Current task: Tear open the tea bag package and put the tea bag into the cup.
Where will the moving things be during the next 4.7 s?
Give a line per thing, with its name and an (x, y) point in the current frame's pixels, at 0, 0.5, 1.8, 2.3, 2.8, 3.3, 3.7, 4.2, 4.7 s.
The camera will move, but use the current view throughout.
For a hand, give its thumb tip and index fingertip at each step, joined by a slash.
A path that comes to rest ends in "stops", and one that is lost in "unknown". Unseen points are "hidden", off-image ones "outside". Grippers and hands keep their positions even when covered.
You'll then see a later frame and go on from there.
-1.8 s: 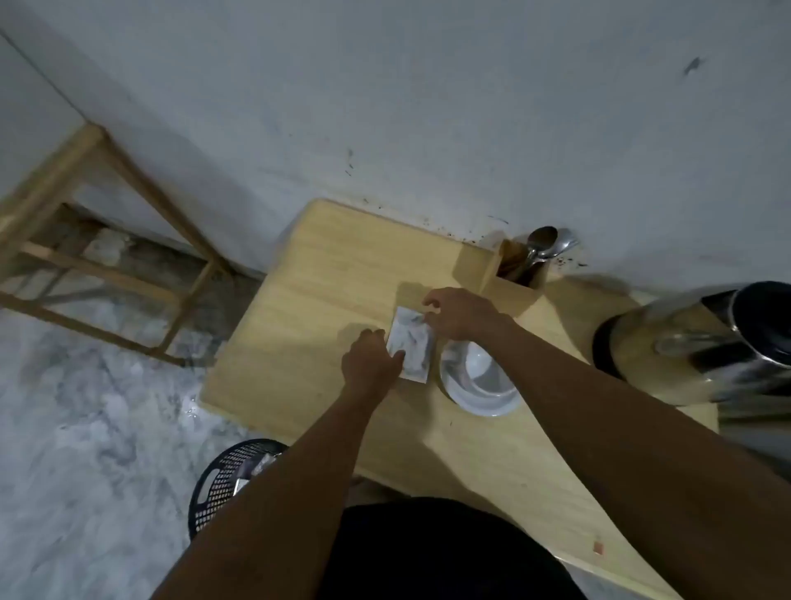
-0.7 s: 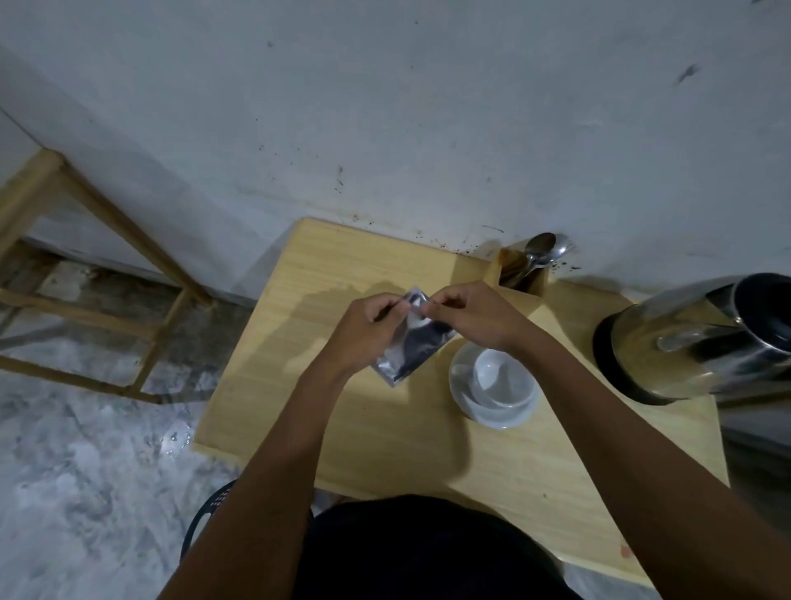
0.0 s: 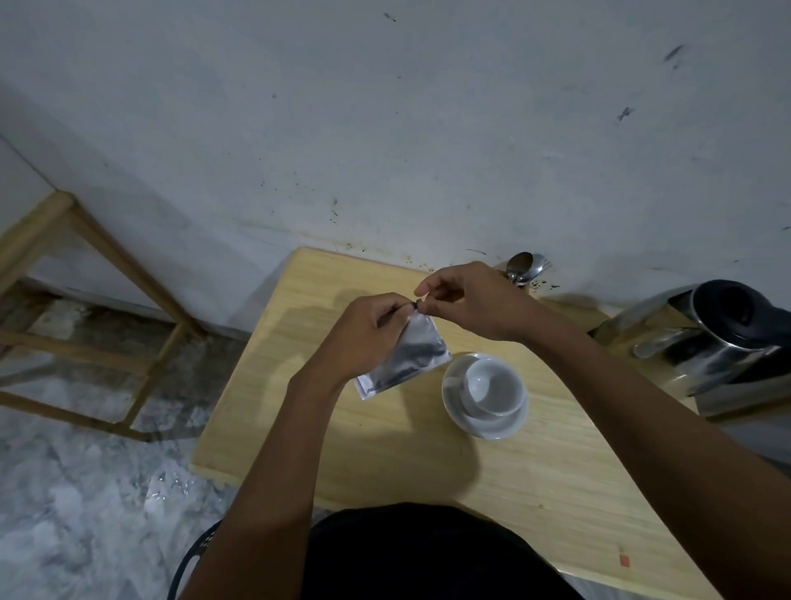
silver foil tea sachet: (405, 353) (407, 347) (426, 343) (381, 336) (374, 334) (406, 347) (514, 371) (553, 394) (519, 377)
thin foil strip: hidden hidden hidden (470, 302) (365, 393) stops
left hand: (407, 308)/(416, 322) (402, 302)/(412, 320) (420, 309)/(429, 311) (371, 309)/(379, 306) (362, 317)/(369, 320) (392, 324)/(400, 325) (494, 360)/(496, 361) (464, 386)/(460, 361) (458, 383)/(467, 376)
right hand: (419, 306)/(417, 302) (415, 305)/(417, 307) (430, 290)/(428, 292) (498, 289)/(489, 290) (407, 346)/(401, 349) (429, 378)/(424, 364) (537, 399)/(538, 384) (574, 407)/(595, 398) (547, 371)/(536, 351)

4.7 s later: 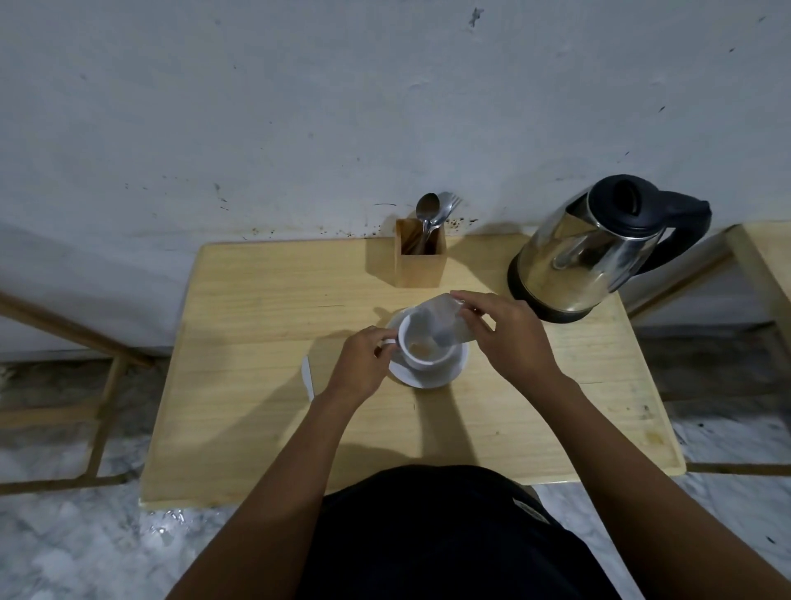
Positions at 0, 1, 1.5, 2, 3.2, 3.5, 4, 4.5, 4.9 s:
silver foil tea sachet: (442, 322) (438, 313) (435, 313) (433, 316) (437, 318) (437, 316) (408, 312) (338, 348) (342, 350)
left hand: (392, 343)/(401, 334) (410, 318)/(411, 318) (407, 321)/(409, 323) (408, 323)/(412, 327) (410, 320)/(416, 320) (408, 316)/(409, 314) (390, 316)/(393, 333) (329, 354)/(324, 370) (354, 366)/(345, 341)
right hand: (467, 309)/(453, 292) (469, 315)/(464, 307) (461, 316)/(463, 310) (461, 316)/(464, 308) (465, 312)/(464, 310) (471, 316)/(469, 312) (438, 351)/(436, 336) (413, 366)/(432, 314) (410, 364)/(430, 317)

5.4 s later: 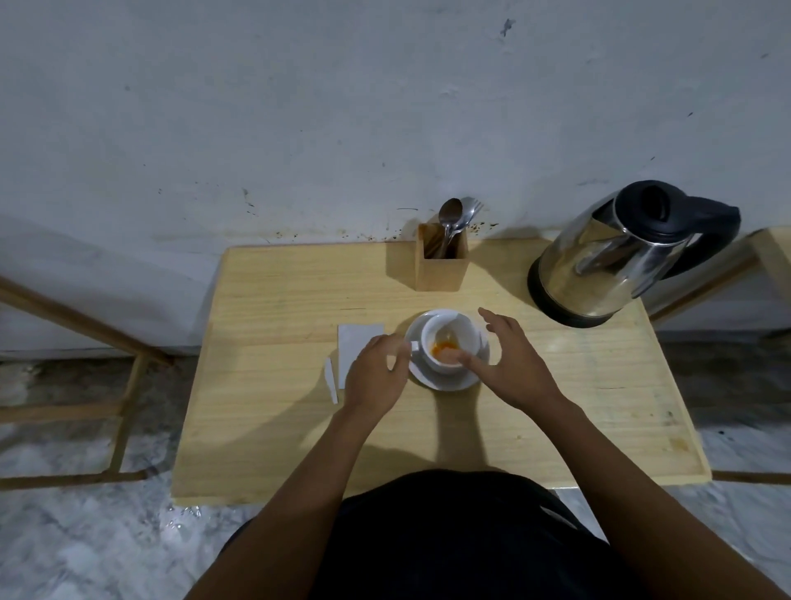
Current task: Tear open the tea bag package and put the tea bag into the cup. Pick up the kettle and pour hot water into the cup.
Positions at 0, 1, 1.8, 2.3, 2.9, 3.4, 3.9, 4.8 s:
steel electric kettle with black handle: (613, 255) (610, 258) (614, 255) (614, 255) (580, 294) (575, 313) (579, 311) (593, 305)
left hand: (405, 344)/(403, 336) (423, 337)/(425, 351) (430, 337)/(429, 346) (431, 336)/(433, 345) (430, 342)/(429, 344) stops
right hand: (457, 352)/(480, 308) (697, 200)/(687, 202) (691, 196)/(717, 237) (699, 193)/(714, 235) (599, 226)/(639, 250) (542, 267)/(605, 261) (529, 272)/(598, 256) (541, 263)/(613, 245)

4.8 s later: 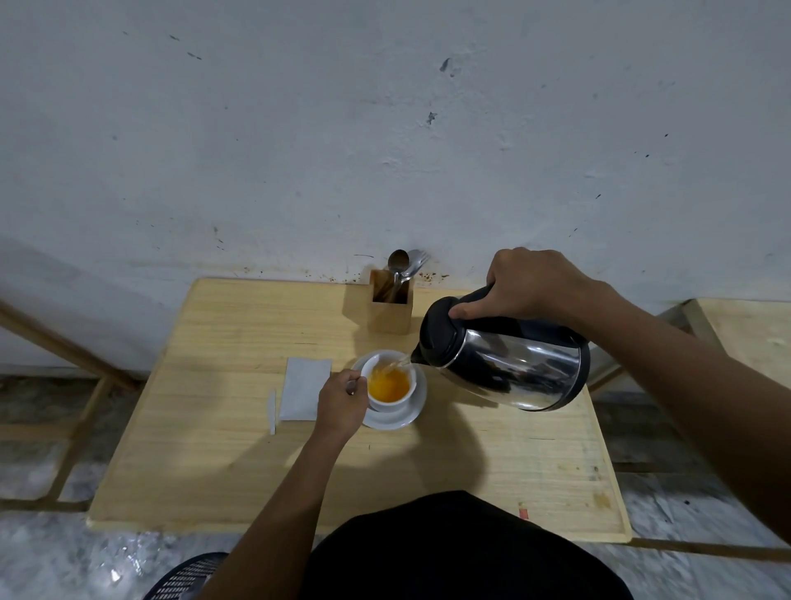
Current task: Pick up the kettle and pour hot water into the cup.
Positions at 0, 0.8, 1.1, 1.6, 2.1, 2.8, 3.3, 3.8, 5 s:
steel electric kettle with black handle: (502, 353) (507, 359) (507, 360) (505, 358) (494, 357) (510, 342) (541, 305) (540, 305) (546, 310)
right hand: (449, 310)/(511, 300) (453, 319)/(514, 307) (452, 320)/(514, 308) (451, 318)/(513, 308) (475, 306)/(533, 317) (571, 282)/(587, 326) (613, 257)/(614, 296) (614, 255)/(615, 295) (561, 273)/(575, 260)

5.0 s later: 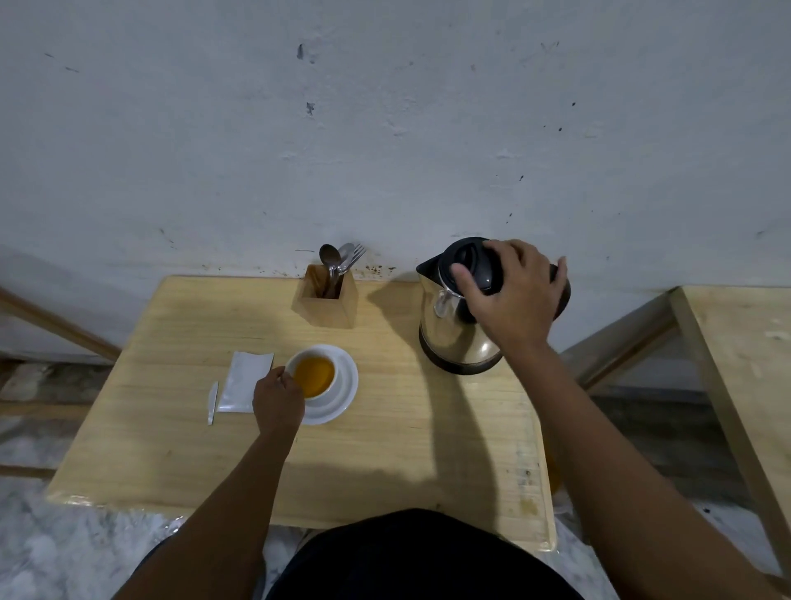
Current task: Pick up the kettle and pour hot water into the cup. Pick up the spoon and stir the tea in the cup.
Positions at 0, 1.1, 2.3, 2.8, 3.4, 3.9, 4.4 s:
metal spoon: (331, 271) (334, 271) (384, 328) (387, 366) (393, 338) (357, 365) (349, 377)
right hand: (459, 265)/(488, 250) (324, 277)/(329, 266) (362, 283)/(369, 279) (357, 350)/(350, 352) (371, 351)/(359, 338) (352, 367)/(356, 370) (338, 367)/(339, 369)

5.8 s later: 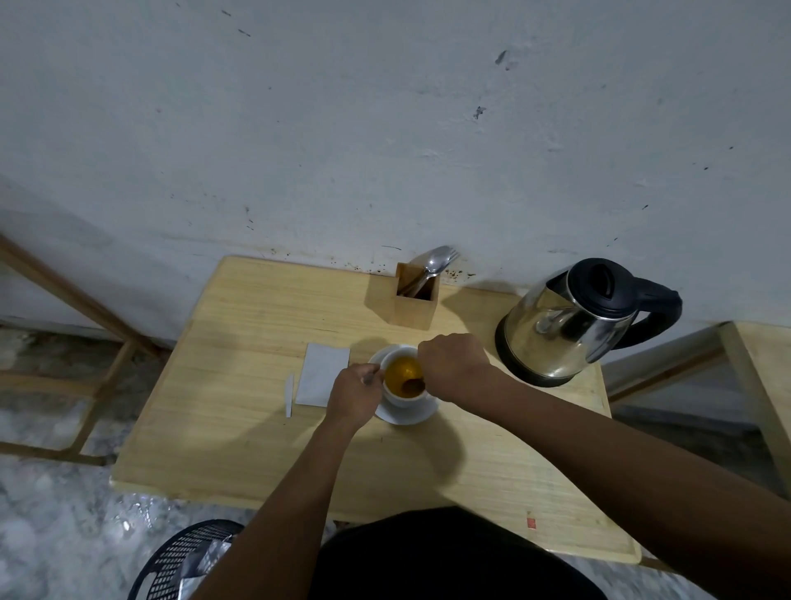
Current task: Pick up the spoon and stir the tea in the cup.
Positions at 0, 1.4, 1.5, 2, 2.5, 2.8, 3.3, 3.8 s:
metal spoon: (421, 382) (430, 382) (439, 382) (446, 389) (446, 391) (443, 391) (443, 396) (477, 404)
right hand: (435, 362)/(434, 360) (448, 377)/(443, 379) (458, 384)/(450, 379) (463, 417)/(457, 398) (459, 417)/(455, 398) (454, 420)/(451, 401) (458, 422)/(447, 422) (485, 428)/(479, 429)

